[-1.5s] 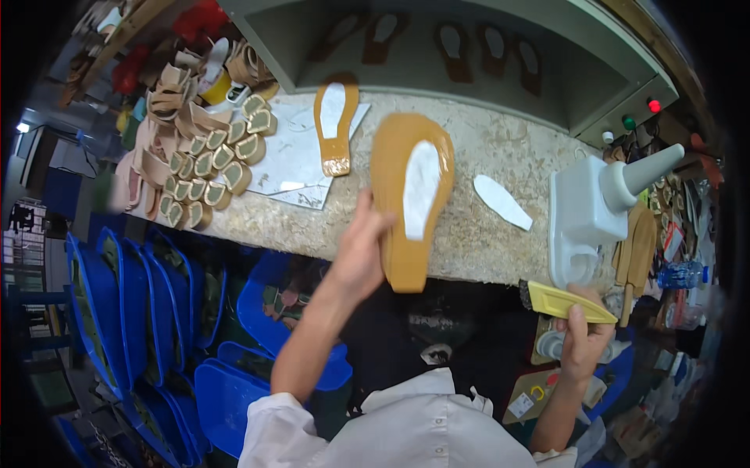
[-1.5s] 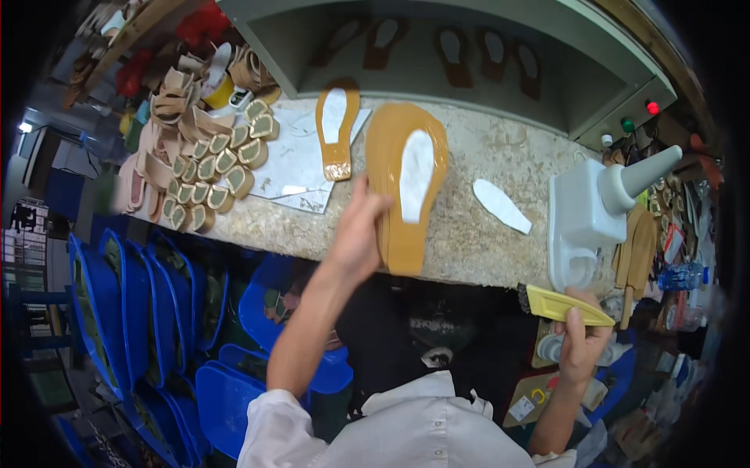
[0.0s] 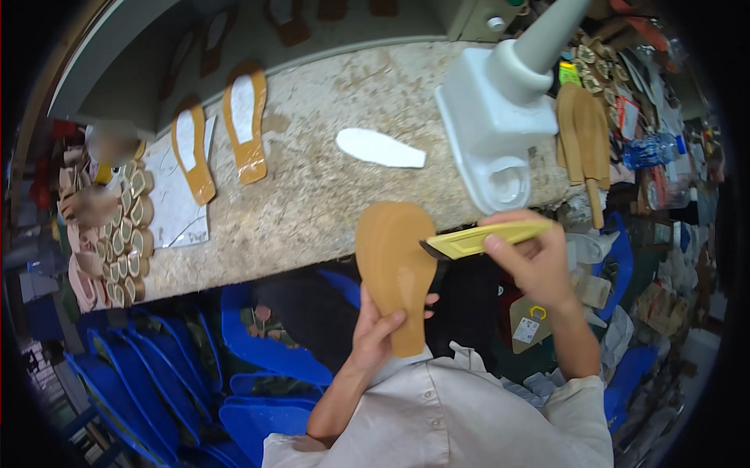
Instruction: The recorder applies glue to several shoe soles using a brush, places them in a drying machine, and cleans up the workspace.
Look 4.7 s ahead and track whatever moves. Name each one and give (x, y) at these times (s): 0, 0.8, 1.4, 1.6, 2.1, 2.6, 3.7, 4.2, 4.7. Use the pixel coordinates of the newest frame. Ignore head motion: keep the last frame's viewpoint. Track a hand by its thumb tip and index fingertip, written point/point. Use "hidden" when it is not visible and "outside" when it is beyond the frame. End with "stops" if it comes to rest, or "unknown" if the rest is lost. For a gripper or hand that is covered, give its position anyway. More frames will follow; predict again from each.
yellow glue brush: (483, 239) (413, 296) (440, 284) (444, 213) (466, 230) (481, 288) (520, 210) (427, 338) (424, 324)
left hand: (403, 312)/(388, 266) (413, 310)/(390, 266) (412, 311)/(394, 263) (411, 310)/(394, 263) (406, 311)/(391, 263) (399, 312)/(386, 261) (345, 302)/(373, 261) (323, 297)/(384, 259) (315, 296)/(385, 257)
right hand: (490, 241)/(485, 219) (424, 301)/(406, 280) (451, 287)/(436, 268) (450, 226)/(445, 209) (471, 236)/(468, 220) (486, 286)/(476, 276) (527, 204)/(516, 191) (439, 338)/(428, 323) (432, 342)/(417, 323)

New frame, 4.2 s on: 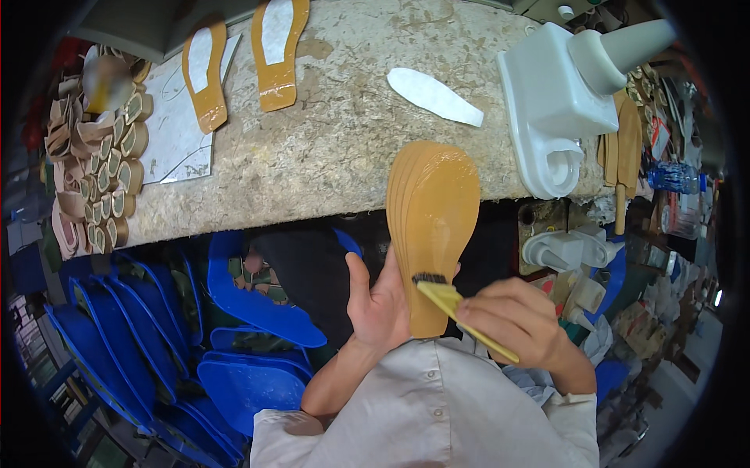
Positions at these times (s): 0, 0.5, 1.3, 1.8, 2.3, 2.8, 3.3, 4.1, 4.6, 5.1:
yellow glue brush: (464, 317) (464, 302) (592, 179) (549, 230) (464, 345) (477, 351) (473, 303) (484, 272) (507, 272) (496, 216)
stack of tan shoe soles: (430, 234) (431, 234) (412, 224) (426, 225) (423, 226) (421, 228) (419, 229) (415, 225) stops
tan shoe sole: (437, 236) (439, 235) (419, 228) (430, 227) (428, 228) (426, 230) (425, 231) stops
left hand: (344, 256)/(418, 222) (334, 253)/(419, 220) (340, 250)/(397, 216) (352, 255)/(406, 216) unknown
right hand: (474, 319)/(470, 301) (466, 323)/(461, 300) (593, 187)/(591, 173) (561, 228)/(552, 208) (470, 351)/(463, 335) (489, 359)/(479, 346) (488, 328)/(476, 310) (496, 286)/(486, 269) (507, 273)/(507, 256) (503, 218)/(505, 192)

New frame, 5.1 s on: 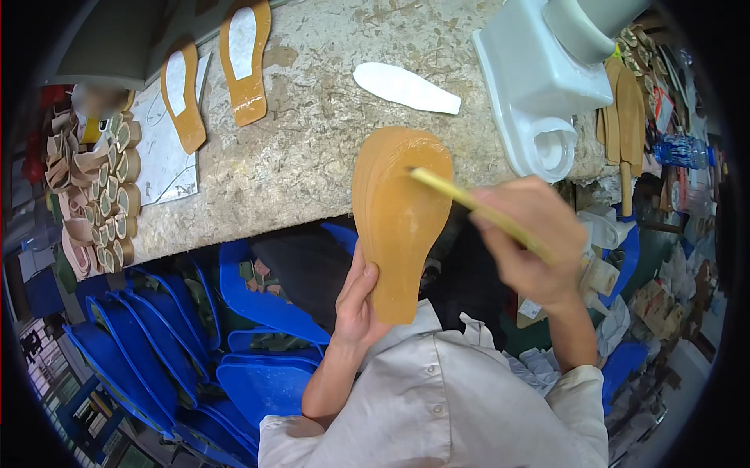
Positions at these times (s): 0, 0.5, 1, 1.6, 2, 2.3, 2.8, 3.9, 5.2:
yellow glue brush: (478, 211) (446, 137) (464, 93) (403, 259) (407, 270) (444, 300) (543, 232) (613, 168) (467, 251)
stack of tan shoe soles: (398, 222) (400, 223) (395, 220) (393, 225) (393, 226) (394, 228) (388, 227) (141, 242) (419, 239)
tan shoe sole: (407, 225) (402, 225) (392, 224) (396, 230) (392, 232) (393, 235) (387, 236) hidden (157, 196)
tan shoe sole: hidden hidden hidden hidden hidden hidden hidden (146, 241) (431, 240)
white insole pad: hidden (394, 89) (395, 86) (381, 217) (383, 216) (402, 215) (395, 217) hidden (151, 183)
left hand: (371, 268)/(377, 222) (371, 271)/(380, 225) (371, 283)/(378, 220) (378, 278)/(384, 219) (384, 274)/(386, 214) (385, 268)/(385, 212) (375, 258)/(401, 216) (156, 280)/(149, 249) (428, 281)/(407, 239)
right hand: (487, 211)/(486, 184) (477, 169)/(446, 130) (466, 118)/(444, 82) (423, 279)/(390, 234) (424, 283)/(394, 253) (452, 297)/(436, 264) (558, 238)/(552, 203) (616, 176)/(618, 153) (478, 251)/(471, 232)

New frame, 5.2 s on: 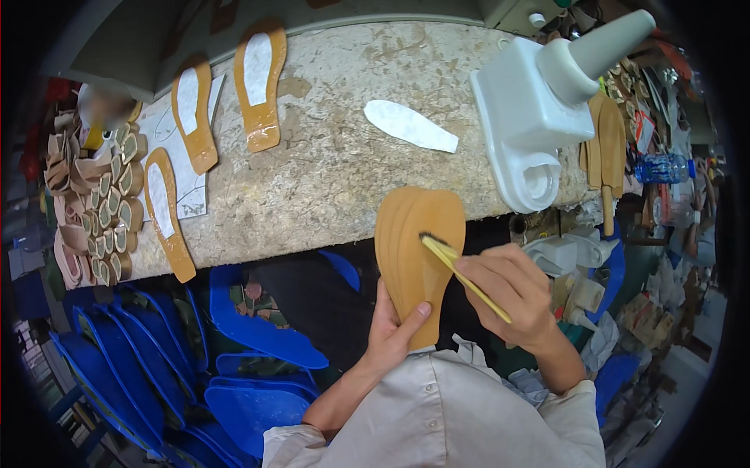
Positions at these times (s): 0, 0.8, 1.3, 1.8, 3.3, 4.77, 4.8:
yellow glue brush: (464, 274) (446, 303) (481, 204) (502, 220) (563, 179) (444, 362) (444, 367)
stack of tan shoe soles: (416, 264) (420, 264) (408, 267) (403, 268) (392, 255) (409, 251) (409, 252)
tan shoe sole: (428, 266) (433, 265) (419, 268) (415, 270) (404, 259) (418, 252) (418, 253)
left hand: (425, 304)/(405, 265) (427, 305)/(411, 267) (416, 310)/(394, 265) (410, 314)/(396, 263) (365, 300)/(379, 253) (321, 283)/(399, 243) (322, 283)/(398, 243)
right hand: (473, 274)/(468, 257) (459, 307)/(445, 287) (479, 215)/(480, 200) (503, 227)/(507, 212) (566, 184)/(556, 173) (454, 365)/(444, 357) (454, 368)/(444, 361)

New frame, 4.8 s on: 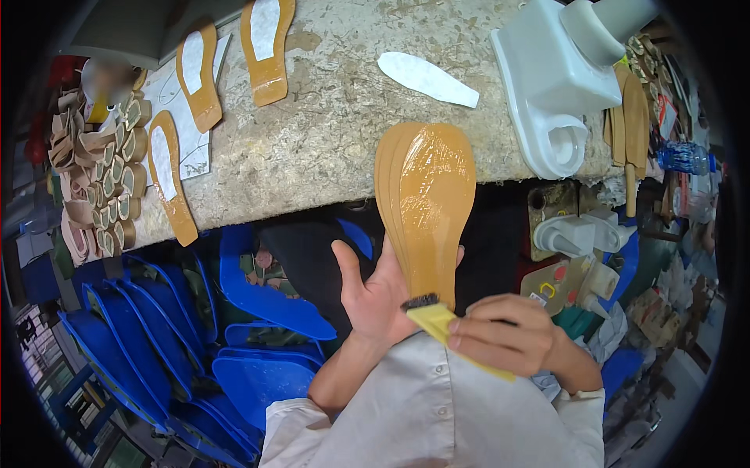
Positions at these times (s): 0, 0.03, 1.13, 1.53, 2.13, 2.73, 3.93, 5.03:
yellow glue brush: (457, 336) (457, 341) (594, 161) (587, 161) (470, 308) (476, 275) (497, 260) (531, 102)
stack of tan shoe soles: (424, 213) (424, 214) (403, 215) (402, 216) (414, 217) (412, 216) (411, 214) (422, 208)
tan shoe sole: (434, 214) (433, 215) (408, 217) (408, 219) (425, 218) (421, 218) (419, 217) (434, 210)
white insole pad: hidden hidden hidden hidden hidden hidden (426, 80) (478, 103)
left hand: (329, 244)/(414, 204) (329, 244)/(412, 204) (318, 247)/(384, 206) (327, 251)/(381, 211) (381, 249)/(393, 206) (373, 249)/(393, 209) (374, 249)/(384, 207) (383, 248)/(403, 206)
right hand: (468, 339)/(458, 330) (467, 343)/(458, 335) (599, 168)/(599, 153) (592, 162)/(579, 147) (490, 324)/(470, 309) (490, 301)/(473, 282) (504, 261)/(496, 243) (527, 103)/(518, 61)

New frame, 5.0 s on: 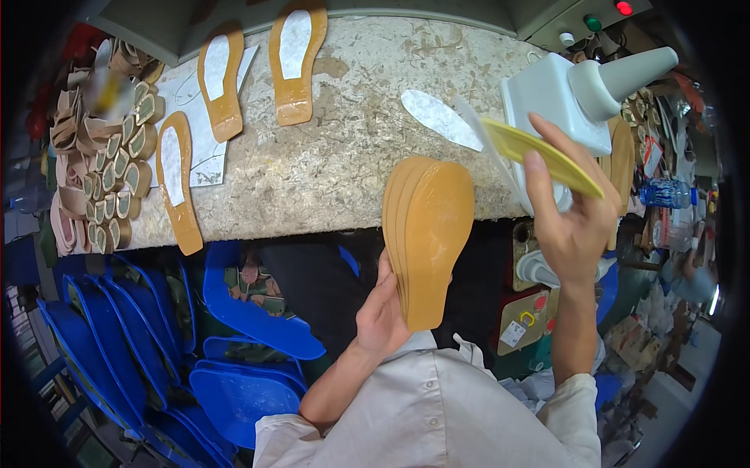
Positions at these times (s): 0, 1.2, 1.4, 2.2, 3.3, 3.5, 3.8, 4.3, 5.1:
yellow glue brush: (539, 156) (456, 274) (459, 277) (570, 217) (580, 202) (577, 197) (563, 211) (469, 287) (458, 303)
stack of tan shoe soles: (425, 239) (426, 238) (427, 237) (401, 218) (374, 225) (401, 245) (423, 254) (436, 258) (439, 257)
tan shoe sole: (435, 241) (442, 240) (442, 240) (415, 222) (367, 57) stops
white insole pad: (490, 150) (442, 231) (442, 231) (417, 206) (365, 41) stops
left hand: (388, 274)/(407, 235) (422, 266)/(410, 229) (431, 264)/(414, 231) (388, 229)/(390, 187) (364, 246)/(360, 206) (395, 264)/(390, 226) (424, 290)/(414, 240) (438, 293)/(420, 249) (437, 299)/(426, 251)
right hand: (535, 156)/(533, 120) (472, 296)/(441, 266) (477, 298)/(445, 273) (573, 227)/(573, 200) (582, 212)/(580, 196) (577, 205)/(571, 190) (567, 210)/(554, 196) (478, 296)/(477, 268) (472, 308)/(463, 286)

